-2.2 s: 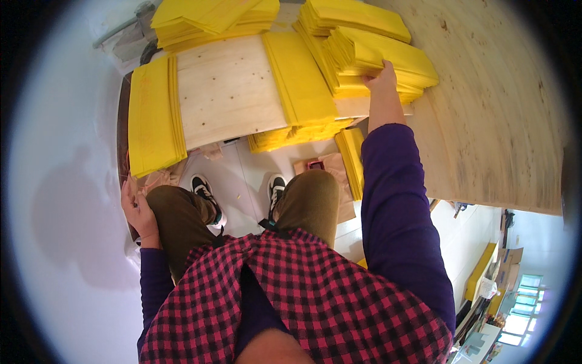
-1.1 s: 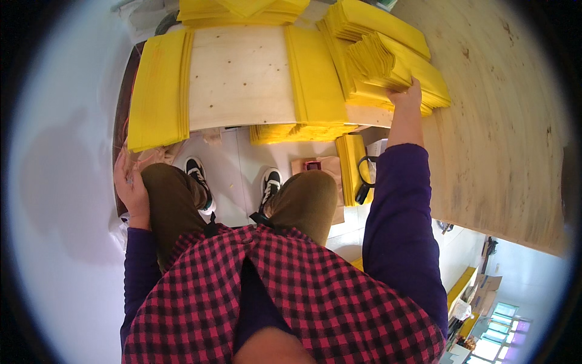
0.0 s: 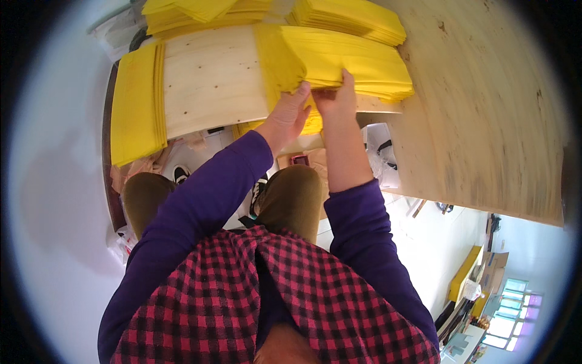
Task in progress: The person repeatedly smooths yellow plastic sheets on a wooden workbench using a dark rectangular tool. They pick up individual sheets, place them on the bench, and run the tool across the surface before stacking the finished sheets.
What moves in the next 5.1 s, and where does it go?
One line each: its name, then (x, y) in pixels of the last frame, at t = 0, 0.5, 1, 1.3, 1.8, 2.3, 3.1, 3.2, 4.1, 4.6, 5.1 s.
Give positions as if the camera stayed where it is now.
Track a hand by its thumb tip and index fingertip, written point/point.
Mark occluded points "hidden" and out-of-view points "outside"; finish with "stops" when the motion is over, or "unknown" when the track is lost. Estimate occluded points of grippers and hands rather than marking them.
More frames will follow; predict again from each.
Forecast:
stack of yellow sheets: (336, 60) (336, 59) (312, 67) (299, 73) (284, 93) (277, 89) (291, 65) (293, 64) stops
left hand: (306, 84)/(305, 79) (288, 64)/(282, 61) (249, 71)/(250, 67) (232, 74)/(236, 70) (205, 81)/(214, 72) (212, 52)/(221, 46) (258, 16)/(268, 20) (259, 14)/(271, 19) (262, 41)/(255, 37) (238, 67)/(232, 61) (242, 76)/(239, 68)
right hand: (346, 69)/(335, 66) (347, 80)/(324, 80) (397, 116)/(375, 94) (383, 107)/(360, 92) (367, 115)/(345, 104) (353, 139)/(335, 127) (331, 120)/(315, 110) (330, 119)/(313, 111) (374, 108)/(359, 106) (390, 81)/(377, 80) (385, 71)/(380, 71)

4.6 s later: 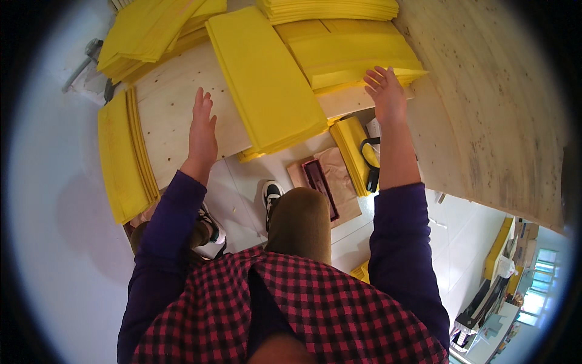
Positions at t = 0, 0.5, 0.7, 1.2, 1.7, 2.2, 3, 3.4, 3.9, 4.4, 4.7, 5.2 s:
folded yellow sheet: hidden hidden hidden (264, 72) (264, 75) (238, 127) (193, 152) (194, 144) (189, 135) (185, 134) (181, 126) (184, 131)
left hand: (203, 101)/(201, 91) (207, 113)/(208, 98) (221, 112)/(218, 95) (247, 100)/(243, 96) (242, 96)/(239, 96) (216, 151)/(223, 139) (188, 187)/(193, 179) (195, 184)/(201, 177) (186, 175)/(195, 170) (183, 178)/(195, 173) (185, 178)/(195, 174) (186, 181)/(189, 178)
right hand: (391, 69)/(375, 68) (382, 58)/(377, 57) (353, 70)/(350, 67) (311, 96)/(317, 86) (308, 91)/(307, 92) (271, 155)/(269, 149) (235, 179)/(236, 182) (238, 170)/(239, 172) (230, 153)/(231, 155) (227, 197)/(227, 193) (220, 195)/(221, 189) (291, 165)/(289, 167)

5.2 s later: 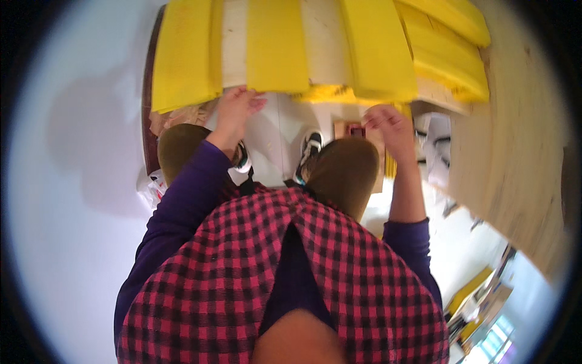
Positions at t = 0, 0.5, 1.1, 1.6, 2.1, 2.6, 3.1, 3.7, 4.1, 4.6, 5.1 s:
folded yellow sheet: (276, 38) (276, 38) (276, 38) (276, 38) (276, 38) (265, 39) (254, 45) (249, 44) (241, 44) (241, 49) (244, 50)
dark red wooden stamp block: (357, 133) (357, 133) (372, 144) (372, 144) (445, 169) (356, 57) (273, 39) (270, 38) (272, 38) (286, 42) (319, 81)
left hand: (252, 90)/(256, 90) (224, 109)/(224, 103) (207, 113)/(206, 108) (221, 117)/(220, 112) (258, 92)/(267, 97) (261, 88)/(268, 93) (268, 95)/(274, 101) (270, 96)/(276, 103) (266, 93)/(273, 93) (261, 95)/(270, 94) (255, 84)/(264, 82)
right hand: (374, 116)/(369, 117) (367, 164)/(366, 165) (354, 159)/(353, 161) (358, 161)/(363, 163) (441, 174)/(440, 176) (390, 62)/(400, 75) (291, 27)/(309, 34) (285, 26)/(301, 32) (286, 27)/(302, 32) (314, 29)/(323, 42) (358, 75)/(356, 84)

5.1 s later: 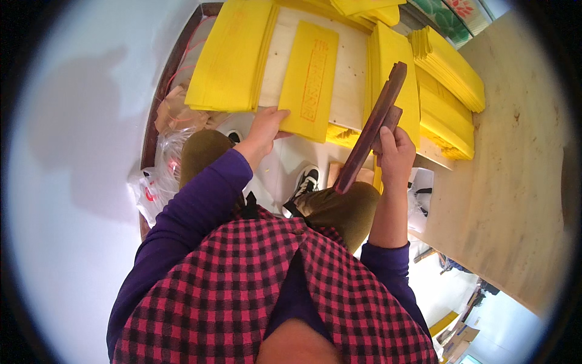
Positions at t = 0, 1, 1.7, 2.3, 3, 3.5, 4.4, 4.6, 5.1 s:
folded yellow sheet: (309, 80) (357, 77) (357, 77) (357, 77) (357, 77) hidden hidden hidden hidden
folded yellow sheet: hidden hidden (394, 86) (392, 84) (335, 74) (309, 77) (312, 80) (312, 77) (313, 72)
dark red wooden stamp block: (374, 127) (420, 148) (425, 161) (424, 163) (414, 157) (396, 145) (395, 145) (391, 144) (389, 141)
left hand: (286, 110)/(292, 111) (335, 98)/(332, 88) (389, 101)/(383, 98) (382, 98)/(377, 89) (320, 87)/(322, 79) (291, 89)/(284, 78) (311, 137)/(317, 103) (312, 138)/(322, 107) (315, 138)/(320, 104)
right hand: (383, 127)/(378, 133) (430, 152)/(424, 152) (435, 166)/(428, 163) (434, 167)/(427, 164) (425, 159)/(418, 159) (407, 146)/(400, 145) (406, 145)/(399, 146) (402, 146)/(396, 146) (396, 146)/(393, 146)

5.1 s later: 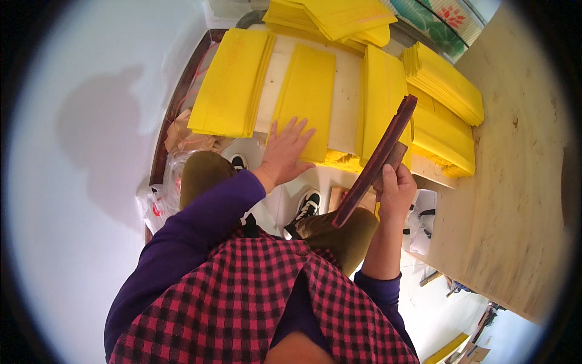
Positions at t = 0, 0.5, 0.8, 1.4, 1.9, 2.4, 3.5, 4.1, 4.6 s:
folded yellow sheet: hidden hidden hidden hidden hidden hidden hidden (386, 107) (370, 101)
dark red wooden stamp block: (377, 161) (369, 150) (357, 141) (325, 102) (319, 98) (316, 100) (439, 170) (435, 188) (431, 185)
left hand: (309, 162)/(312, 129) (300, 158)/(292, 128) (301, 160)/(296, 132) (299, 168)/(300, 148) (297, 170)/(299, 152) (296, 169)/(299, 153) (327, 135)/(331, 125) (376, 114)/(369, 112) (358, 103)/(357, 98)
right hand: (384, 166)/(381, 166) (377, 151)/(375, 157) (366, 139)/(367, 150) (327, 91)/(337, 101) (318, 88)/(329, 93) (314, 90)/(325, 95) (451, 173)/(444, 170) (445, 193)/(438, 193) (443, 189)/(436, 187)

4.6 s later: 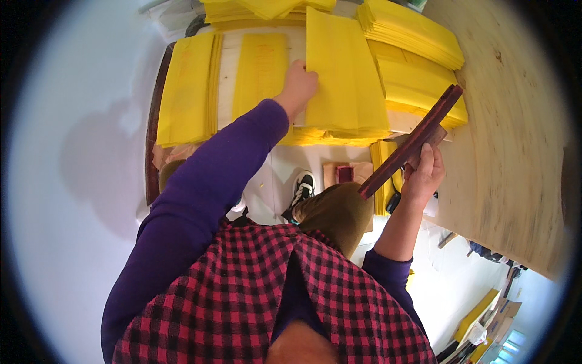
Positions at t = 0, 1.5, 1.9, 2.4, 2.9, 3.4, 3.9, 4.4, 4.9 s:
folded yellow sheet: (332, 68) (265, 89) stops
dark red wooden stamp block: (413, 142) (292, 86) (278, 78) (275, 81) (277, 81) (366, 60) (393, 200) (345, 195) (340, 195)
left hand: (315, 73)/(314, 69) (252, 108)/(238, 86) (256, 125)/(244, 102) (256, 126)/(247, 104) (256, 128)/(247, 105) (255, 125)/(246, 104) (244, 122)/(236, 101) (191, 165)/(190, 147) (180, 169)/(179, 154)
right hand: (428, 143)/(419, 143) (292, 76)/(309, 83) (274, 67)/(291, 70) (269, 70)/(285, 73) (274, 69)/(287, 73) (375, 62)/(383, 70) (395, 210)/(398, 210) (348, 201)/(351, 204) (340, 202)/(339, 204)

